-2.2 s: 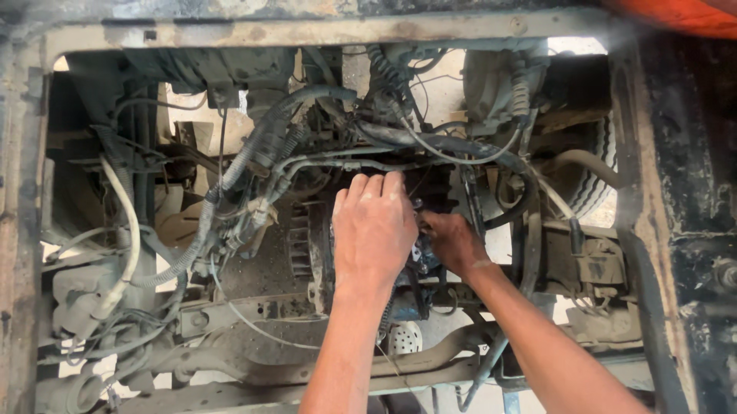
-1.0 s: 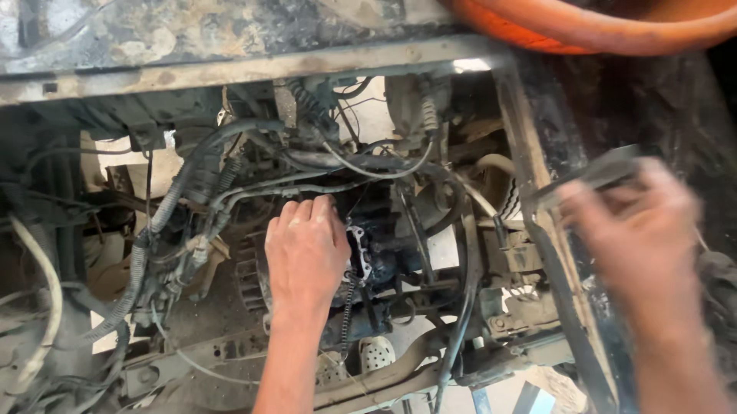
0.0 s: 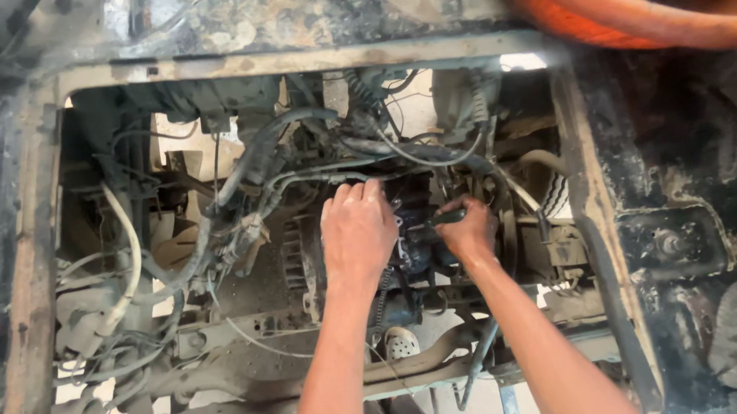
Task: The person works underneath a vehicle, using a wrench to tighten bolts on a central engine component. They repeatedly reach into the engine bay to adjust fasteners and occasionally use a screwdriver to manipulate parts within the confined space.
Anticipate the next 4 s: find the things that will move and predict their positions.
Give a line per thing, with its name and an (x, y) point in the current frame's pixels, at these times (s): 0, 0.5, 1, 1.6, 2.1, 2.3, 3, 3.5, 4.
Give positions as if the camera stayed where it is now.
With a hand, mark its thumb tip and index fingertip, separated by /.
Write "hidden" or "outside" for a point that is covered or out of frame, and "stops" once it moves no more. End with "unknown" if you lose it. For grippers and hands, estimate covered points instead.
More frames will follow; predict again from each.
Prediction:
green-handled screwdriver: (443, 220) (426, 237) (419, 239) (423, 246) (422, 242) (416, 239) (422, 237) stops
right hand: (432, 224)/(442, 211) (418, 250)/(418, 236) (416, 248)/(410, 233) (428, 254)/(421, 251) (423, 252)/(416, 243) (424, 252)/(408, 236) (426, 251)/(425, 254) (428, 241)/(423, 243) (423, 241)/(417, 239)

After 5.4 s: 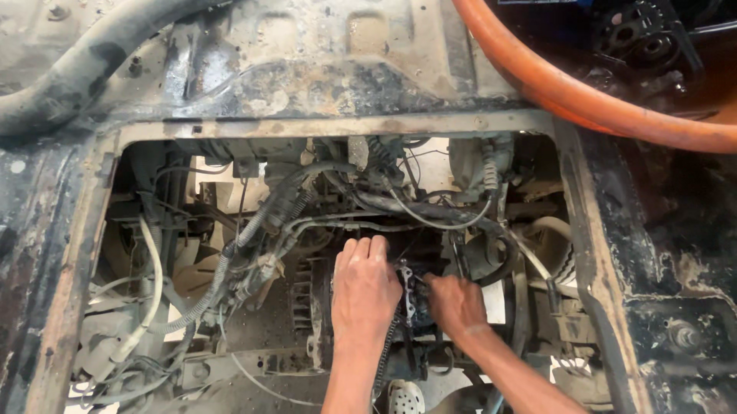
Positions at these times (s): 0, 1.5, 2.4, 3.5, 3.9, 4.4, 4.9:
green-handled screwdriver: (426, 281) (422, 274) (426, 280) (423, 288) (423, 282) (413, 288) (420, 283)
right hand: (434, 294)/(430, 287) (427, 286)/(425, 269) (424, 291)/(428, 276) (426, 301)/(422, 285) (432, 294)/(420, 283) (423, 294)/(418, 289) (429, 298)/(425, 293)

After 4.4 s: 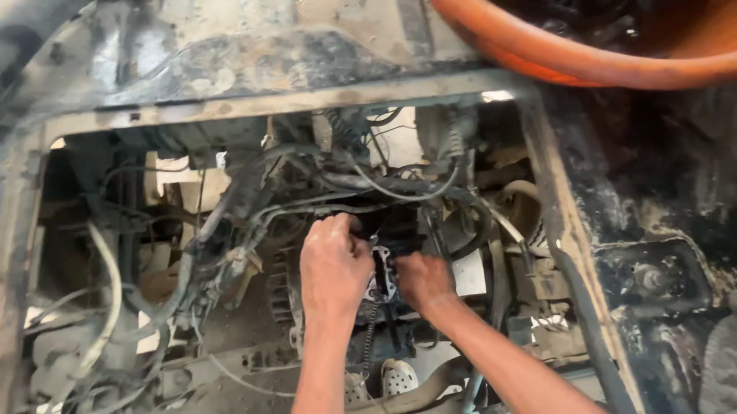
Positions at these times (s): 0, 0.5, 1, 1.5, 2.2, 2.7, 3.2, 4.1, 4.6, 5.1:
green-handled screwdriver: (395, 263) (402, 258) (403, 261) (401, 259) (401, 255) (405, 256) (431, 230) (407, 235) (413, 241) (418, 248)
left hand: (357, 241)/(358, 232) (357, 235)/(360, 223) (359, 237)/(360, 226) (357, 234)/(358, 224) (357, 232)/(358, 223) (360, 232)/(359, 221) (359, 229)/(358, 218) (359, 228)/(356, 218) (361, 229)/(353, 207) (359, 226)/(356, 211)
right hand: (406, 268)/(401, 264) (412, 272)/(408, 268) (408, 270)/(404, 267) (402, 269)/(403, 260) (411, 264)/(409, 264) (413, 264)/(407, 262) (436, 245)/(429, 222) (423, 249)/(413, 239) (414, 267)/(414, 265) (423, 263)/(421, 248)

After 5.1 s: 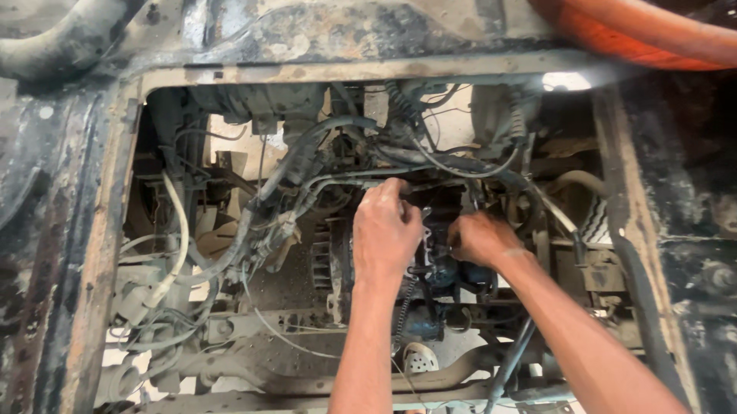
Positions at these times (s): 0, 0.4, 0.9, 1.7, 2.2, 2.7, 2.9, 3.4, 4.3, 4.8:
green-handled screwdriver: (454, 238) (457, 233) (458, 227) (453, 234) (438, 237) (464, 248) (476, 253) (462, 273) (442, 298) (499, 253)
right hand: (457, 253)/(456, 238) (459, 247)/(459, 230) (459, 242)/(458, 226) (460, 243)/(457, 230) (444, 241)/(449, 239) (465, 250)/(467, 240) (474, 261)/(480, 241) (467, 281)/(469, 274) (452, 305)/(441, 297) (511, 272)/(508, 252)

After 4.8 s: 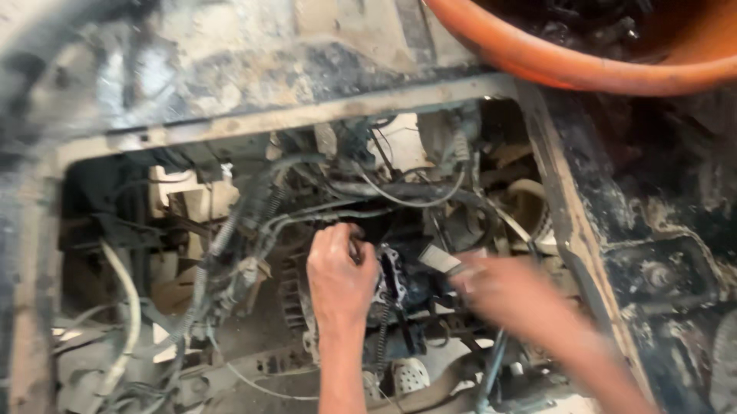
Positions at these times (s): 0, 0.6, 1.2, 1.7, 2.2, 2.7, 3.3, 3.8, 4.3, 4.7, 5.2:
green-handled screwdriver: (454, 271) (540, 245) (670, 205) stops
right hand: (468, 287)/(463, 266) (650, 188)/(633, 161) (412, 263)/(404, 258) (408, 267)/(404, 262) (411, 274)/(397, 271) (409, 271)/(397, 270) (401, 261)/(396, 256) (413, 259)/(409, 251) (424, 286)/(423, 280) (414, 289)/(416, 286) (421, 308)/(421, 306)

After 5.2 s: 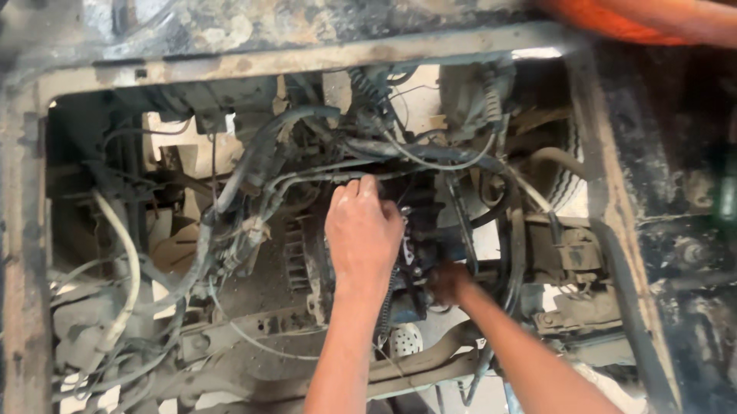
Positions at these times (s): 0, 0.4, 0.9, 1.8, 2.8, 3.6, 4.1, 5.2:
right hand: (429, 278)/(429, 276) (429, 246)/(427, 225) (436, 246)/(434, 222) (431, 232)/(426, 238) (431, 248)/(427, 242) (419, 254)/(419, 246) (424, 259)/(415, 239) (417, 240)/(409, 241)

